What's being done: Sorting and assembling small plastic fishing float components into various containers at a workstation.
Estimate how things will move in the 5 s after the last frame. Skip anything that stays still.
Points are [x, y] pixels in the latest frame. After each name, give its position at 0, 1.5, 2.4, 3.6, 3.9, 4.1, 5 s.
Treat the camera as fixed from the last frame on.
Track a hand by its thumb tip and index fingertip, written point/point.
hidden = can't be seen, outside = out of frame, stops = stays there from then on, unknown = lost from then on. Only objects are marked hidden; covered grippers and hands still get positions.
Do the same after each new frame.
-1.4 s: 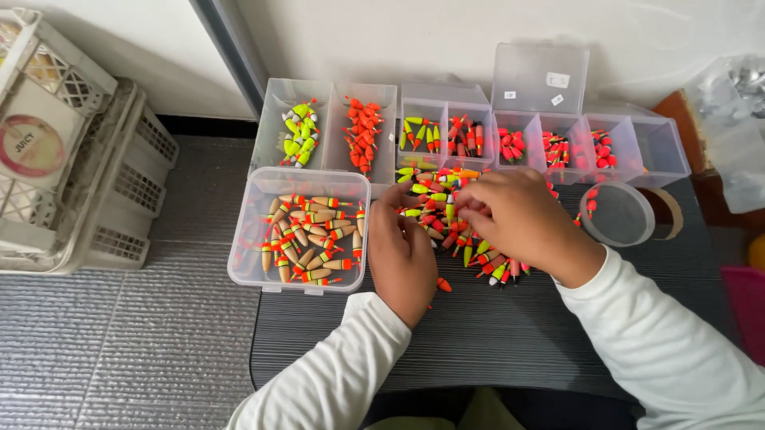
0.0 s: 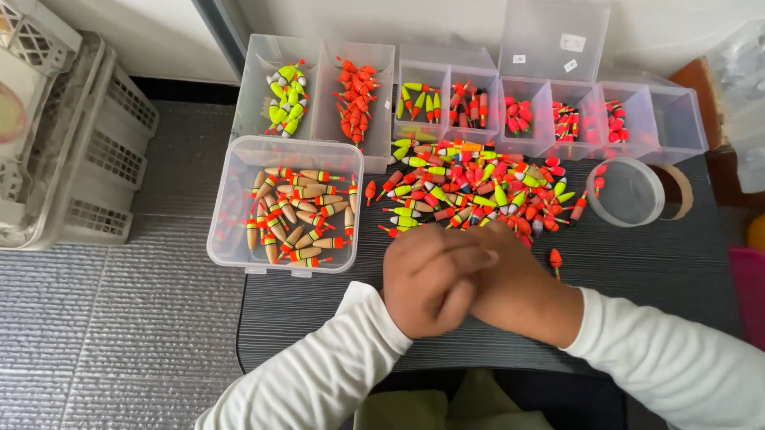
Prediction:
left hand: [465, 267]/[495, 261] [483, 224]/[480, 233] [480, 224]/[477, 227] [478, 220]/[475, 226] [481, 221]/[479, 227] stops
right hand: [450, 272]/[456, 276] [502, 229]/[497, 212] [498, 232]/[493, 227] [489, 234]/[493, 219] [493, 233]/[497, 226] [489, 238]/[495, 223] [494, 234]/[495, 230]

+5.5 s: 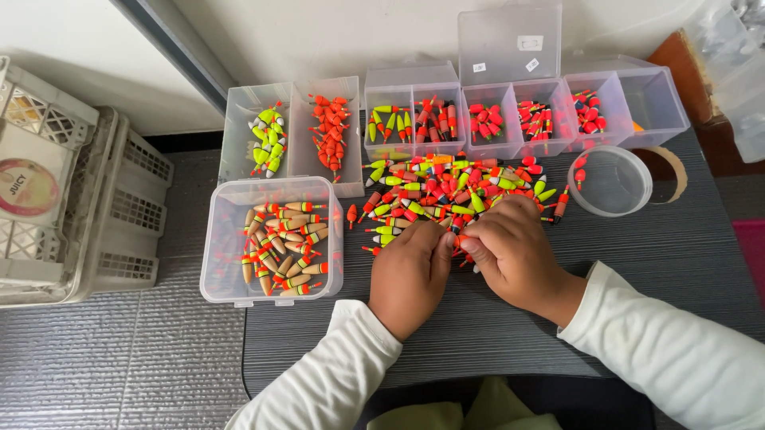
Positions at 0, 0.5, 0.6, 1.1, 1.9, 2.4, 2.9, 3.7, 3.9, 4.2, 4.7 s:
orange fishing float: [459, 241] [460, 242] [458, 238] [462, 238] [365, 291] hidden hidden [485, 244] stops
left hand: [449, 234]/[448, 238] [449, 234]/[448, 241] [442, 231]/[443, 240] [446, 231]/[445, 240] [482, 331]/[462, 298] [504, 396]/[512, 385] [475, 310]/[476, 304] [465, 247]/[469, 243] [466, 249]/[468, 245] stops
right hand: [463, 242]/[464, 237] [462, 245]/[465, 239] [457, 246]/[461, 233] [460, 245]/[465, 236] [459, 179]/[466, 212] [377, 276]/[383, 265] [456, 278]/[444, 267] [486, 251]/[488, 239] [482, 248]/[484, 238] [478, 252]/[477, 233] [479, 257]/[477, 238]

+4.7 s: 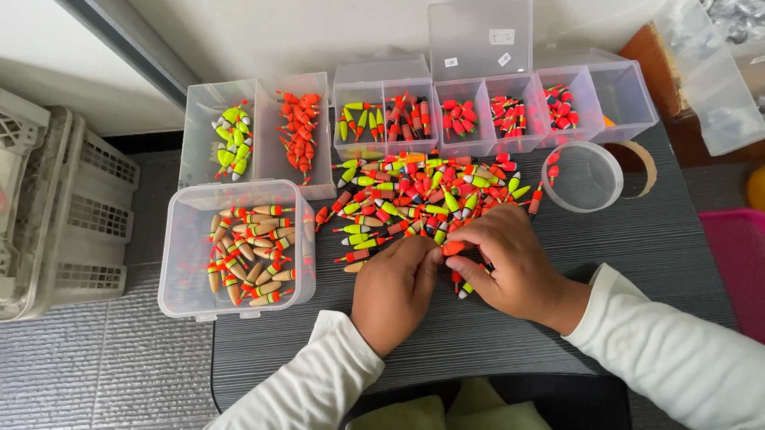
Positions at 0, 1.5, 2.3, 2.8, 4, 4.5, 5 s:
orange fishing float: [453, 247] [454, 257] [460, 266] [271, 138] hidden hidden hidden
neon yellow fishing float: [466, 288] [466, 288] [466, 288] [469, 285] [465, 237] stops
left hand: [436, 250]/[439, 252] [438, 257]/[435, 257] [443, 265]/[439, 259] [251, 151]/[246, 141] [458, 241]/[462, 226] [457, 243]/[460, 225] [464, 251]/[462, 229]
right hand: [452, 259]/[450, 240] [450, 265]/[451, 247] [474, 250]/[473, 270] [481, 286]/[480, 270] [483, 234]/[478, 251] [482, 235]/[480, 257] [482, 234]/[479, 258]

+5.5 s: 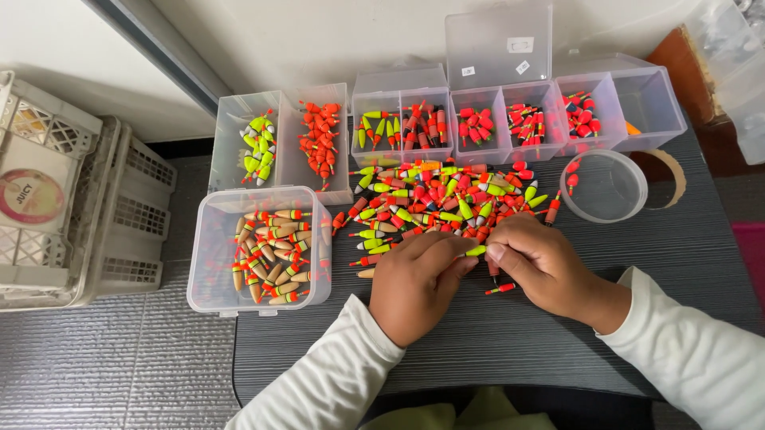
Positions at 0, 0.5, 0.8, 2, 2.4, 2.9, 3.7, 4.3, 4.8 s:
neon yellow fishing float: [476, 251] [475, 251] [477, 254] [475, 251] [476, 257] [478, 260] [244, 133] hidden hidden
small red and black fishing float: [504, 288] [504, 288] [504, 288] [504, 288] [504, 288] [504, 288] [492, 279] [493, 240] [485, 240]
left hand: [472, 260]/[474, 241] [467, 255]/[469, 238] [469, 260]/[475, 243] [467, 257]/[467, 240] [470, 264]/[470, 247] [472, 267]/[475, 249] [264, 147]/[239, 119] [480, 247]/[486, 235] [474, 253]/[479, 245]
right hand: [490, 244]/[489, 268] [492, 246]/[488, 266] [488, 247]/[494, 271] [493, 245]/[489, 271] [492, 245]/[491, 275] [490, 249]/[495, 277] [500, 289]/[507, 282] [497, 247]/[494, 240] [489, 244]/[490, 241]

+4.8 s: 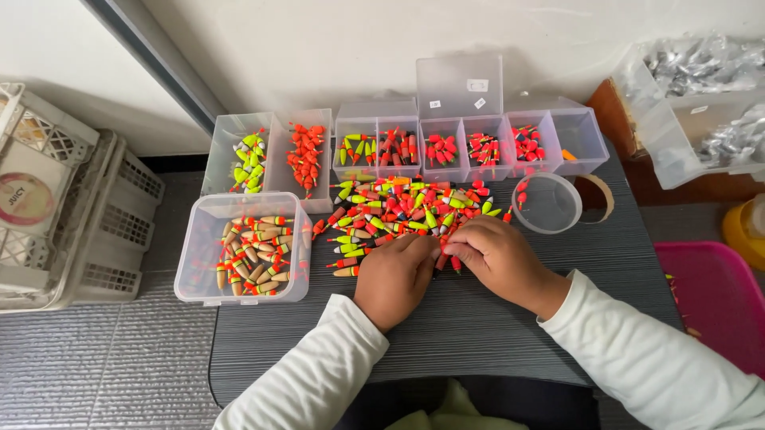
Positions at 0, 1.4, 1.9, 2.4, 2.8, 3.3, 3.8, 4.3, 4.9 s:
orange teardrop fishing float: [455, 263] [455, 263] [455, 263] [455, 263] [455, 263] [455, 263] [455, 263] [455, 263] [454, 246]
left hand: [434, 253]/[439, 246] [435, 245]/[433, 247] [434, 246]/[433, 248] [431, 245]/[431, 249] [431, 245]/[432, 250] [428, 242]/[429, 249] [424, 241]/[426, 232] [406, 233]/[409, 215] [448, 259]/[448, 245]
right hand: [446, 244]/[448, 243] [450, 245]/[453, 254] [447, 244]/[451, 247] [447, 247]/[448, 247] [447, 245]/[445, 240] [445, 249]/[445, 246] [455, 232]/[461, 247] [500, 163]/[514, 165] [460, 261]/[457, 249]

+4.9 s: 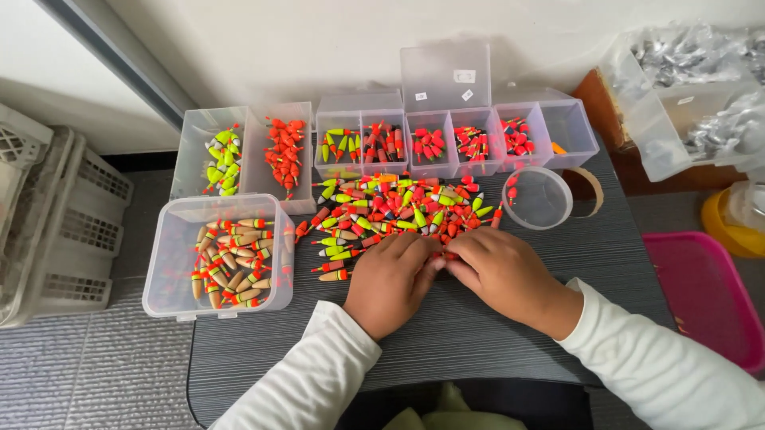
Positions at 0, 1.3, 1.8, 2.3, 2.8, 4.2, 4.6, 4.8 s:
small pink-red fishing float: hidden hidden hidden hidden hidden [440, 260] [452, 246] [459, 251]
left hand: [439, 260]/[439, 245] [430, 252]/[431, 247] [430, 253]/[431, 248] [429, 254]/[431, 248] [424, 254]/[431, 248] [385, 203]/[386, 180] [443, 248]/[440, 239] [452, 247]/[449, 246]

